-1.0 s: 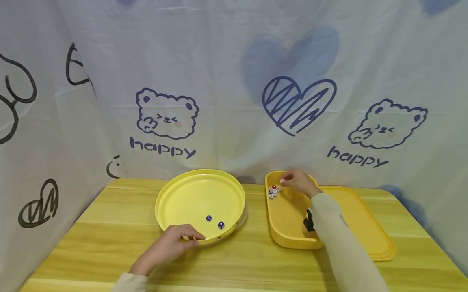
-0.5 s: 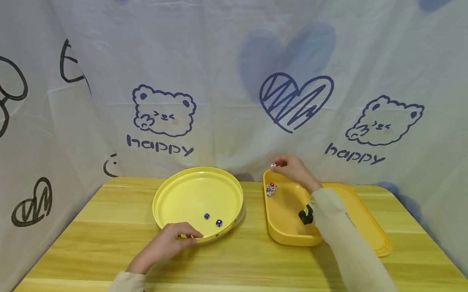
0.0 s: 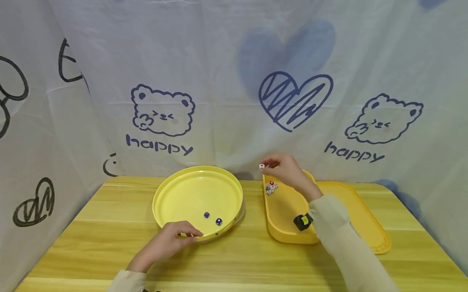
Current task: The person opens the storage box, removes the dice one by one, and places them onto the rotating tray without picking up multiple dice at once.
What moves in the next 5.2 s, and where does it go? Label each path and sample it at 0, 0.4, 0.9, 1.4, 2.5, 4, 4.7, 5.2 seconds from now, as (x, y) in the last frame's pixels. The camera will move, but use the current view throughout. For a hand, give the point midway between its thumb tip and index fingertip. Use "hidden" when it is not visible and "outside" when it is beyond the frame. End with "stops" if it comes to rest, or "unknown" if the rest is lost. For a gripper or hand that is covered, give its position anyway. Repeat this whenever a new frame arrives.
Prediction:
small white die: (262, 166) (251, 177) (240, 194) (236, 203) (221, 212) (223, 216) stops
right hand: (257, 167) (246, 177) (236, 193) (232, 201) (218, 210) (222, 207) (225, 196) (248, 176)

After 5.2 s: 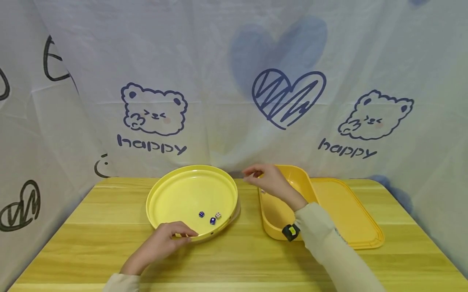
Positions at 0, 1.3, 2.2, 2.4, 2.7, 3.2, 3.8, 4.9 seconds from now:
small white die: hidden hidden hidden hidden hidden (267, 189) (266, 179) (258, 170)
right hand: (242, 175) (261, 176) (264, 187) (263, 188) (264, 189) (264, 189) (263, 179) (254, 171)

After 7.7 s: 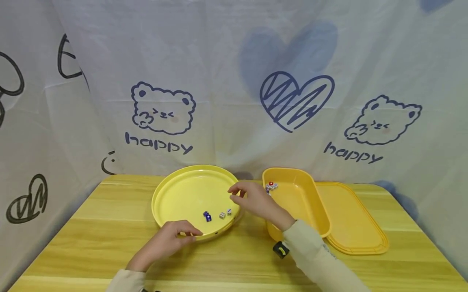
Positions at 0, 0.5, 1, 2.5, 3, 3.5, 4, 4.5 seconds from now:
right hand: (229, 192) (245, 168) (262, 166) (265, 188) (265, 194) (264, 195) (265, 193) (267, 190)

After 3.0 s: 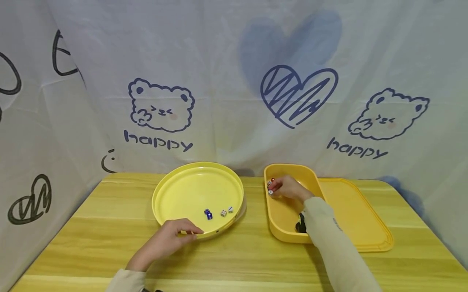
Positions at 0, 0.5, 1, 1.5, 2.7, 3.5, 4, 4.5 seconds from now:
small white die: (271, 192) (271, 193) (272, 190) (272, 187) (271, 171) (240, 184) (226, 198) (230, 201)
right hand: (267, 191) (266, 192) (267, 190) (269, 187) (267, 172) (237, 185) (225, 198) (227, 199)

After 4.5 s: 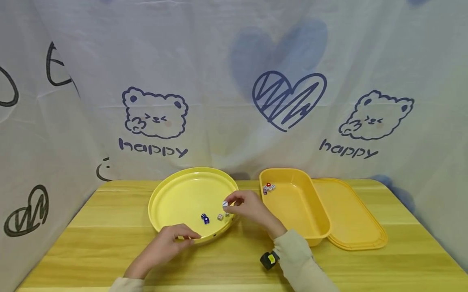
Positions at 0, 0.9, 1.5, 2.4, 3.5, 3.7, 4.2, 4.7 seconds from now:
small white die: (225, 204) (220, 213) stops
right hand: (223, 203) (222, 202) (222, 199) (251, 153) (270, 178) (271, 181) (268, 184) (269, 187)

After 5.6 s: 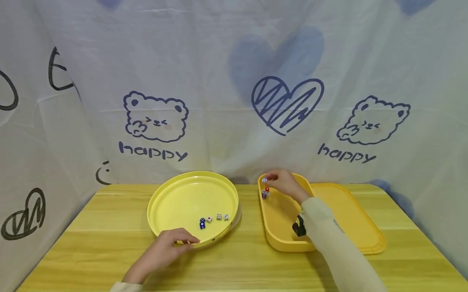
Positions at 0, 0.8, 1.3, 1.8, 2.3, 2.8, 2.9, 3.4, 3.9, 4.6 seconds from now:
small white die: (265, 180) (248, 186) (234, 200) (223, 210) (224, 215) (223, 215) (224, 216) (210, 222) stops
right hand: (260, 180) (244, 187) (231, 199) (222, 208) (222, 213) (222, 214) (222, 214) (224, 212) (224, 210) (229, 198)

